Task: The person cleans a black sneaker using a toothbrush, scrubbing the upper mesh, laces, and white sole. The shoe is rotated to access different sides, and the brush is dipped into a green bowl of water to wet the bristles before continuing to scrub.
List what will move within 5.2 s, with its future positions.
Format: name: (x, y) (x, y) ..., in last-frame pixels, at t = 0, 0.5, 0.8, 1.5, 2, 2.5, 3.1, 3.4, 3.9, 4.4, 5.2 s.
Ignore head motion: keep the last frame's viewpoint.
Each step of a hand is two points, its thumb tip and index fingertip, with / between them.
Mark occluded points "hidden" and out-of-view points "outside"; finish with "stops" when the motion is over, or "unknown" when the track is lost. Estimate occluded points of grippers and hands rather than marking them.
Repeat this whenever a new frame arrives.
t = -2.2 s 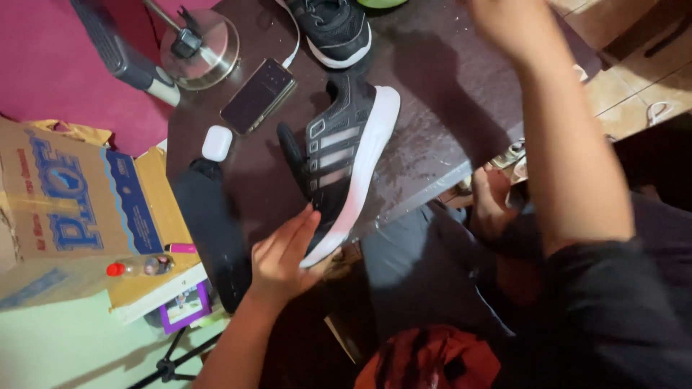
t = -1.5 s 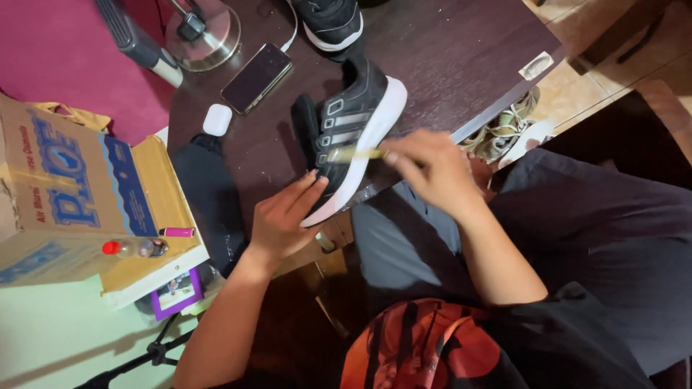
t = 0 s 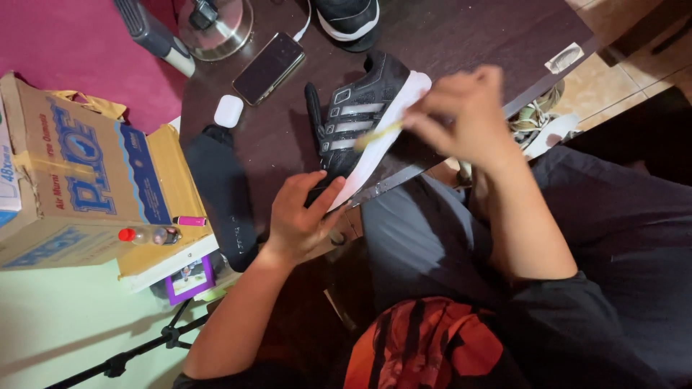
black sneaker with silver stripes and white sole: (362, 130) (371, 127) (376, 133) (373, 128) (363, 128) (364, 130) (368, 130) (373, 130) (367, 129) (361, 126) (357, 142)
yellow toothbrush: (396, 128) (416, 86) (407, 88) (381, 136) (414, 101) (422, 100) (410, 92) (402, 84) (378, 117) (393, 152) (390, 134)
left hand: (346, 197)/(341, 180) (356, 203)/(352, 187) (351, 208)/(358, 191) (351, 204)/(354, 188) (340, 204)/(332, 184) (343, 206)/(333, 190) (348, 206)/(341, 189) (350, 212)/(346, 192) (349, 208)/(345, 190) (346, 198)/(353, 196) (329, 211)/(329, 202)
right hand: (408, 115)/(418, 110) (419, 85)/(435, 93) (411, 89)/(431, 88) (404, 99)/(422, 105) (419, 103)/(436, 106) (416, 108)/(440, 106) (406, 106)/(425, 101) (399, 92)/(427, 101) (380, 118)/(396, 117) (408, 135)/(434, 137) (412, 110)/(437, 124)

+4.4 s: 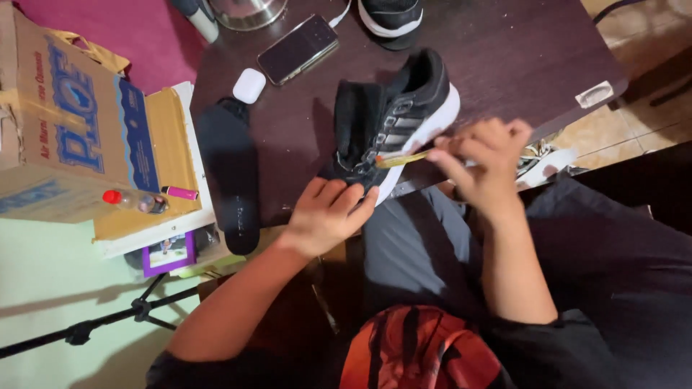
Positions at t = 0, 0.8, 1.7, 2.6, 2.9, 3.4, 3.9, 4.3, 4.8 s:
black sneaker with silver stripes and white sole: (396, 124) (390, 139) (425, 177) (447, 186) (449, 183) (439, 167) (440, 166) stops
yellow toothbrush: (422, 156) (419, 137) (477, 178) (445, 212) (472, 199) (478, 181) (473, 191) (517, 175) (441, 208)
left hand: (366, 195)/(375, 194) (349, 206)/(352, 196) (378, 236)/(365, 219) (395, 224)/(385, 196) (390, 224)/(380, 214) (383, 217)/(358, 195) (391, 218)/(368, 195) (395, 217)/(387, 186) (395, 217)/(395, 188)
right hand: (440, 141)/(466, 147) (446, 117)/(469, 135) (489, 176)/(499, 181) (473, 235)/(467, 224) (486, 236)/(479, 227) (484, 220)/(478, 213) (492, 224)/(488, 217) (515, 216)/(509, 208) (456, 231)/(451, 225)

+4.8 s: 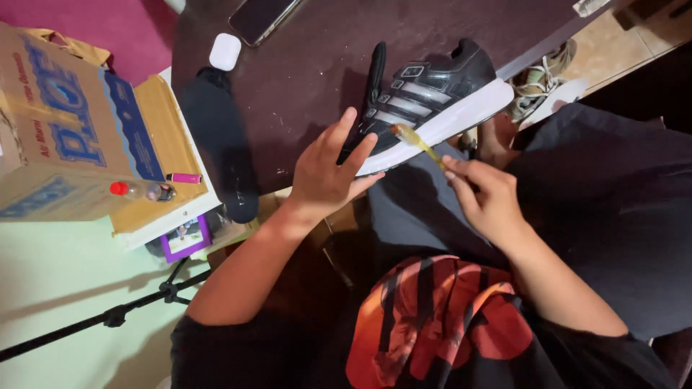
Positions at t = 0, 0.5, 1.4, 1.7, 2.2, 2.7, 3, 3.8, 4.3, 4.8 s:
black sneaker with silver stripes and white sole: (426, 108) (400, 108) (389, 109) (397, 108) (406, 113) (404, 102) (407, 117) (397, 112) (404, 116) (410, 124)
yellow toothbrush: (430, 152) (420, 127) (436, 118) (430, 119) (461, 110) (426, 129) (495, 91) (411, 148) (479, 101) (481, 108)
left hand: (384, 168)/(376, 135) (361, 163)/(349, 123) (350, 172)/(333, 146) (361, 178)/(348, 171) (358, 189)/(368, 191) (360, 171)/(342, 138) (340, 150)/(355, 151) (348, 174)/(366, 159) (356, 156)/(366, 160) (355, 156)/(373, 161)
right hand: (447, 174)/(442, 168) (431, 147)/(422, 137) (453, 147)/(450, 137) (470, 153)/(465, 159) (469, 134)/(468, 133) (438, 146)/(437, 136) (498, 130)/(496, 116) (438, 160)/(434, 159) (484, 134)/(482, 128) (494, 136)/(488, 140)

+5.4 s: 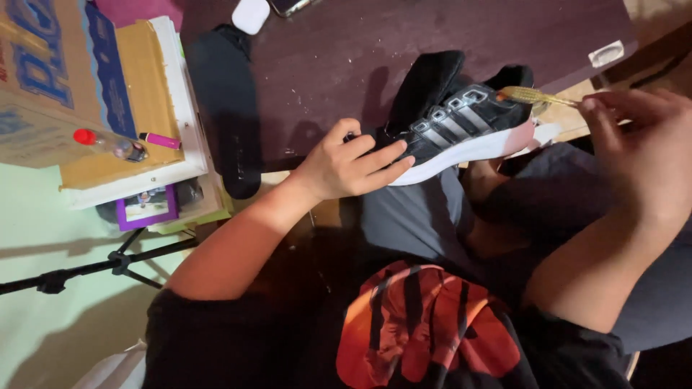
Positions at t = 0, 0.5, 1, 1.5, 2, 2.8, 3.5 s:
black sneaker with silver stripes and white sole: (457, 128) (451, 127) (447, 118) (433, 86) (434, 78) (436, 87) (437, 78)
yellow toothbrush: (556, 99) (471, 102) (498, 116) (518, 89) (516, 55) (518, 75) (528, 73)
left hand: (392, 148)/(408, 158) (387, 146)/(401, 151) (379, 136)/(392, 138) (360, 124)/(377, 110) (367, 122)/(383, 109) (366, 125)/(389, 114) (376, 127)/(385, 106)
right hand: (566, 105)/(568, 103) (489, 102)/(495, 101) (531, 106)/(538, 110) (524, 93)/(530, 97) (521, 62)/(532, 71) (537, 108)/(527, 83) (541, 105)/(525, 86)

